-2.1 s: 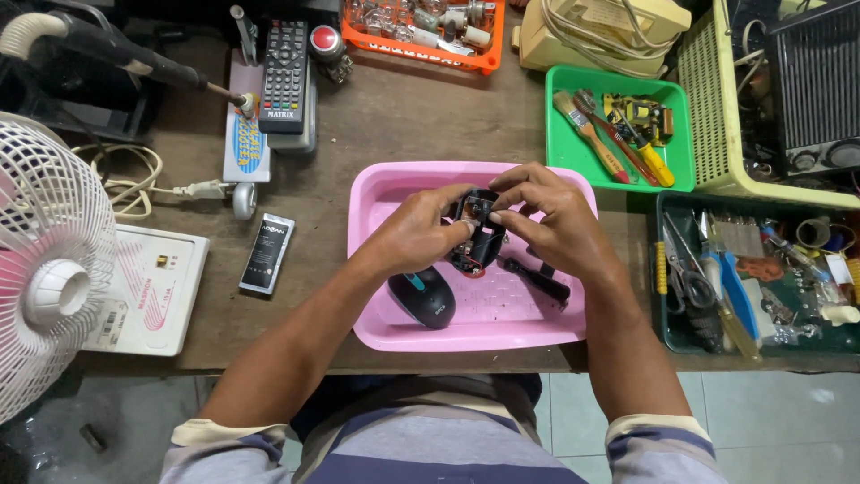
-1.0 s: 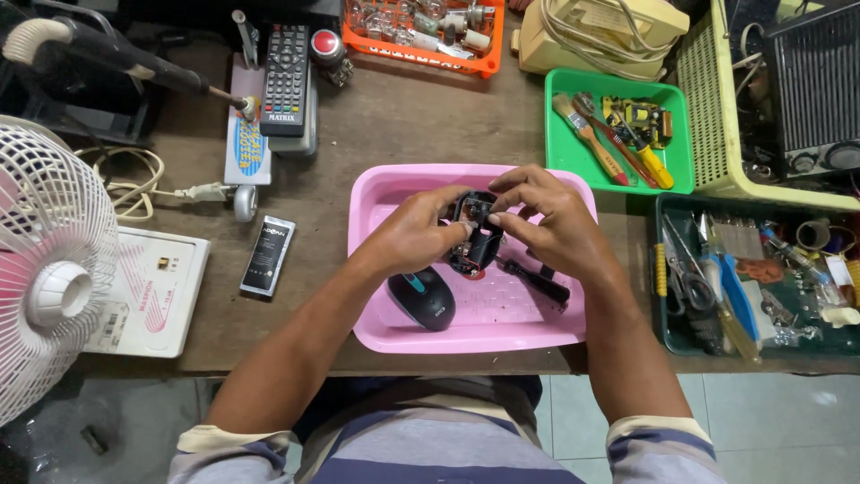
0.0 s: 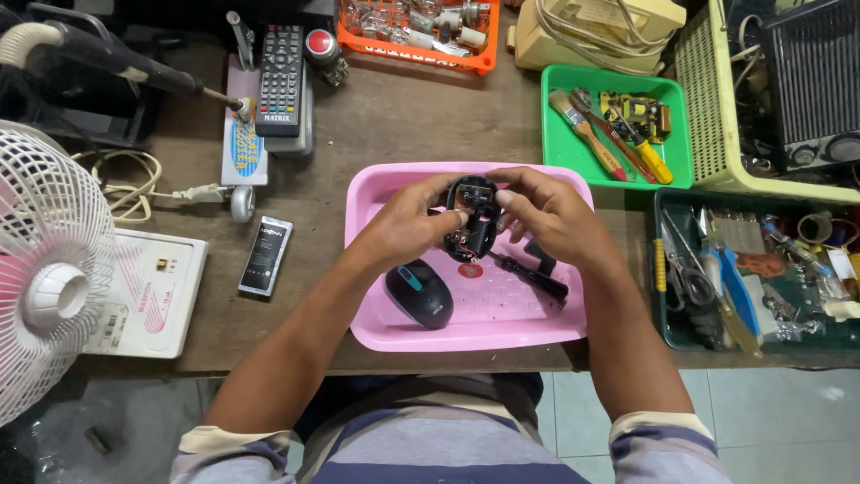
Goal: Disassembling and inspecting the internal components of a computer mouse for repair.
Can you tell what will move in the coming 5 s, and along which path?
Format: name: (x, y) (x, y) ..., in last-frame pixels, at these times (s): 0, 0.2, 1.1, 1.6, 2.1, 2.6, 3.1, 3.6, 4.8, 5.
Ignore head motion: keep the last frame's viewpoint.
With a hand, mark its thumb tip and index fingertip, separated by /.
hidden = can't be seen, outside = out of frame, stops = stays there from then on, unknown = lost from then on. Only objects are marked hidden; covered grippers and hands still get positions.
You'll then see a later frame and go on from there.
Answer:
left hand: (459, 217)/(473, 180) (460, 220)/(474, 181) (480, 215)/(467, 181) (479, 211)/(468, 172) (463, 215)/(471, 179) (456, 213)/(464, 174) (461, 201)/(463, 180) (450, 181)/(462, 176) stops
right hand: (505, 197)/(491, 176) (500, 201)/(487, 183) (490, 210)/(483, 190) (498, 205)/(486, 187) (501, 195)/(492, 176) (490, 197)/(486, 186) (497, 196)/(482, 189) (486, 213)/(472, 185) stops

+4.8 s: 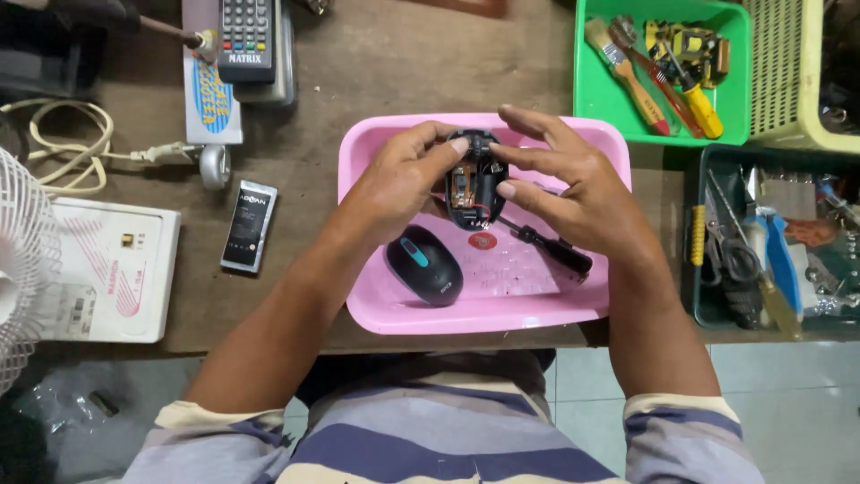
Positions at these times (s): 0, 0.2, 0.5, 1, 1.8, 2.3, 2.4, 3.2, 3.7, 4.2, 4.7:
left hand: (466, 142)/(476, 136) (464, 142)/(475, 137) (464, 143)/(475, 136) (467, 144)/(473, 129) (477, 185)/(486, 141) (472, 185)/(482, 141) (471, 184)/(481, 141) (471, 186)/(480, 145) (472, 184)/(487, 142) (476, 182)/(487, 137) (487, 173)/(487, 150)
right hand: (501, 190)/(486, 147) (501, 188)/(486, 147) (506, 178)/(489, 150) (506, 173)/(497, 161) (498, 179)/(495, 148) (494, 185)/(495, 154) (494, 184)/(495, 155) (500, 175)/(495, 158) (523, 148)/(509, 133) (519, 164)/(505, 137) (516, 168)/(503, 140)

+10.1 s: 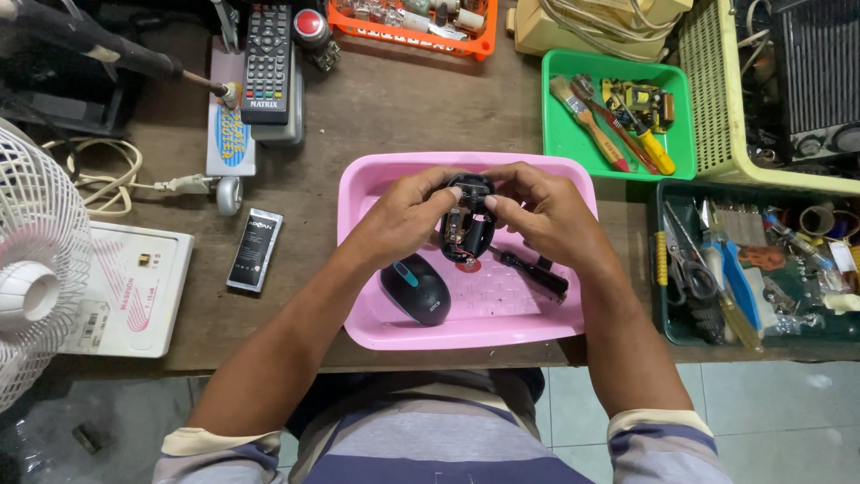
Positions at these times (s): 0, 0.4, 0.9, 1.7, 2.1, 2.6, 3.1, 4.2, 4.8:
opened black mouse base with circuit board: (468, 218) (467, 217) (463, 209) (458, 207) (457, 204) (425, 236) (413, 253) (461, 235) (459, 235)
pink plastic tray: (468, 251) (468, 251) (468, 251) (468, 251) (468, 251) (468, 251) (468, 266) (468, 280) (468, 280)
left hand: (461, 195)/(479, 180) (463, 200)/(477, 181) (459, 191)/(469, 172) (450, 209)/(458, 174) (444, 203)/(456, 168) (422, 231)/(432, 195) (409, 250)/(414, 214) (457, 233)/(468, 188) (456, 234)/(467, 190)
right hand: (491, 204)/(480, 176) (491, 204)/(481, 177) (498, 190)/(490, 174) (516, 180)/(511, 168) (526, 212)/(519, 202) (519, 326)/(526, 303) (500, 365)/(510, 346) (499, 225)/(493, 219) (485, 234)/(482, 227)

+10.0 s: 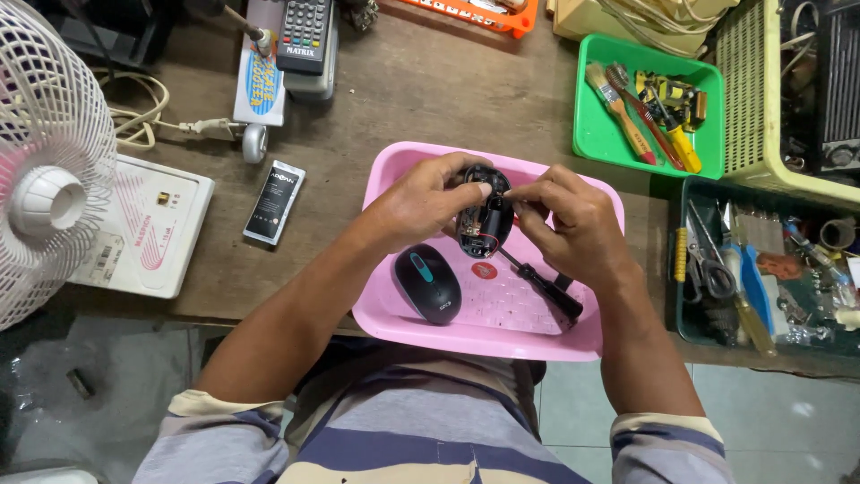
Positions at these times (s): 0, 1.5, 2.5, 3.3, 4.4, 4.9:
opened black mouse base with circuit board: (482, 211) (470, 196) (462, 220) (472, 215) stops
left hand: (485, 194)/(492, 171) (473, 181)/(477, 155) (458, 199)/(454, 178) (506, 242)/(557, 204) (487, 320)/(527, 265) (458, 285)/(470, 265)
right hand: (518, 202)/(508, 198) (527, 195)/(514, 191) (524, 199)/(514, 194) (510, 419)/(508, 296) (531, 321)/(504, 233) (563, 251)/(568, 220)

